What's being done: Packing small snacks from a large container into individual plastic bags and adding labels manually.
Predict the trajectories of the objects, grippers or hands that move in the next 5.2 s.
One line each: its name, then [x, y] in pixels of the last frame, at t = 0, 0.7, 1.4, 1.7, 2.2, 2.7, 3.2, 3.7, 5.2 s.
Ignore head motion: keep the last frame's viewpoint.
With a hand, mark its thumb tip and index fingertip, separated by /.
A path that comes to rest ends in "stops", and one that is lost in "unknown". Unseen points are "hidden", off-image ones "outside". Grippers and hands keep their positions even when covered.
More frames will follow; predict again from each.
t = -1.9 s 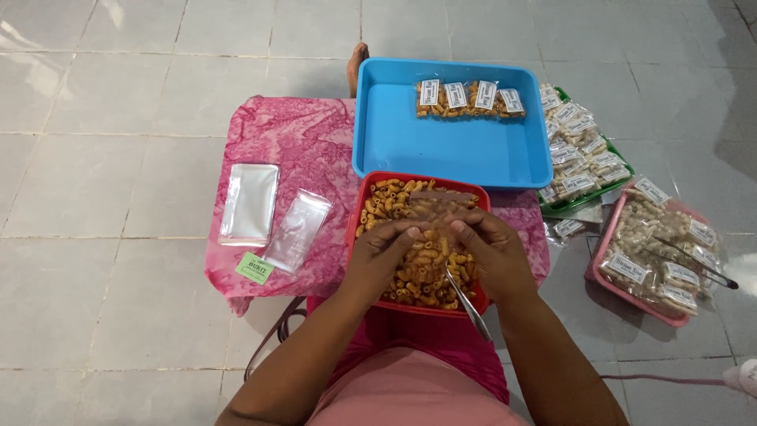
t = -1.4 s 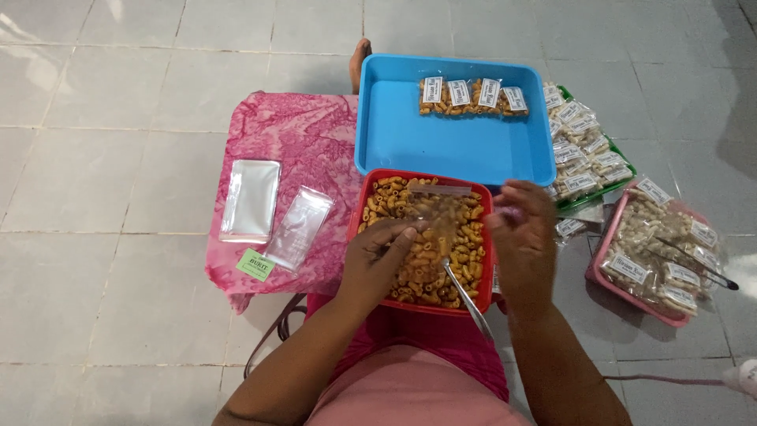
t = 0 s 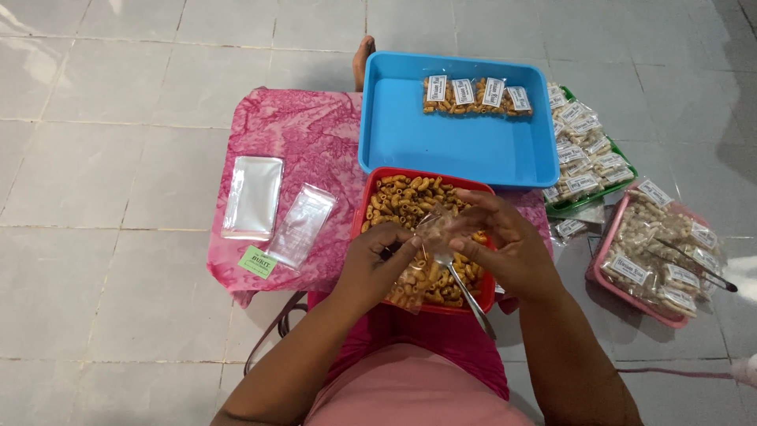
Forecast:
clear plastic bag of macaroni snacks: [423, 254] [444, 238] [380, 257] [383, 260] [392, 244] [383, 249] [408, 236] [404, 236] [442, 267]
white printed paper label: hidden hidden [500, 261] [508, 252] [545, 238] [487, 248] [413, 290] [445, 267] [465, 254]
left hand: [415, 241]/[419, 248] [420, 261]/[419, 228] [363, 284]/[365, 254] [365, 285]/[366, 253] [373, 278]/[367, 251] [360, 283]/[356, 252] [396, 292]/[384, 250] [390, 280]/[378, 250] [415, 307]/[408, 266]
right hand: [450, 247]/[458, 193] [470, 241]/[487, 183] [494, 275]/[511, 253] [505, 259]/[520, 247] [565, 248]/[572, 226] [495, 251]/[488, 239] [424, 290]/[427, 275] [456, 280]/[461, 266] [495, 237]/[480, 227]

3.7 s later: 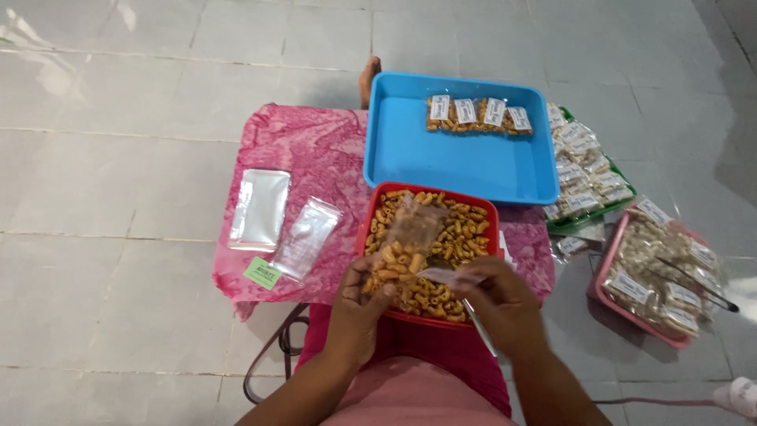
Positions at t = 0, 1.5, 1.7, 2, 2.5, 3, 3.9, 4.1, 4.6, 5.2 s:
clear plastic bag of macaroni snacks: [406, 246] [444, 277] [449, 280] [444, 276] [442, 268] [440, 259] [424, 252] [425, 249] [435, 255] [439, 259]
white printed paper label: [447, 277] [467, 265] [476, 270] [470, 266] [462, 255] [471, 247] [444, 251] [442, 249] [439, 255] [438, 260]
left hand: [391, 290]/[379, 260] [417, 316]/[410, 276] [424, 319]/[416, 277] [420, 317]/[414, 276] [418, 299]/[409, 261] [413, 286]/[399, 233] [395, 251]/[400, 245] [387, 249]/[398, 242] [385, 244]/[406, 230] [384, 248]/[408, 235]
right hand: [457, 291]/[462, 276] [497, 248]/[483, 238] [507, 252]/[495, 240] [501, 250]/[488, 235] [489, 235]/[490, 223] [504, 232]/[504, 217] [487, 244]/[477, 237] [526, 249]/[496, 238] [501, 277]/[479, 252] [498, 274]/[490, 244]

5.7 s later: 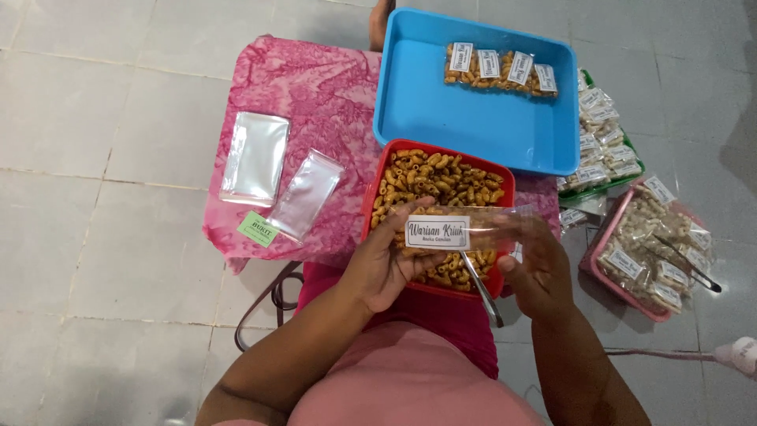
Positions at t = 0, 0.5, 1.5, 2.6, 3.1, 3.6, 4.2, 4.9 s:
clear plastic bag of macaroni snacks: [452, 231] [472, 224] [452, 226] [443, 217] [443, 225] [451, 237] [451, 251] [443, 266]
white printed paper label: [438, 232] [461, 225] [452, 224] [450, 216] [447, 224] hidden hidden hidden
left hand: [404, 209]/[428, 198] [418, 213]/[409, 180] [445, 270]/[452, 231] [454, 240]/[447, 211] [449, 240]/[442, 223] [439, 232]/[441, 224] [440, 242]/[449, 232] [432, 241]/[440, 231]
right hand: [503, 254]/[499, 220] [501, 242]/[516, 224] [473, 225]/[464, 212] [438, 251]/[447, 205] [452, 238]/[448, 220] [465, 243]/[461, 230] [472, 235]/[466, 232] [469, 252]/[464, 240]

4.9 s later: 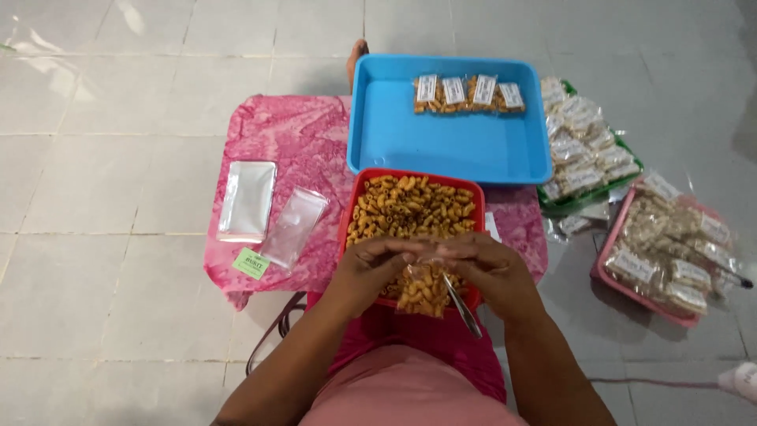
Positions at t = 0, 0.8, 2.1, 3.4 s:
clear plastic bag of macaroni snacks: [425, 282] [416, 259] [419, 239] [397, 187]
white printed paper label: hidden hidden [421, 238] [396, 188]
left hand: [410, 258]/[417, 248] [401, 259]/[414, 232] [421, 261]/[399, 199] [399, 192]/[391, 181]
right hand: [449, 265]/[442, 254] [446, 247]/[434, 250] [442, 248]/[442, 202] [406, 191]/[407, 185]

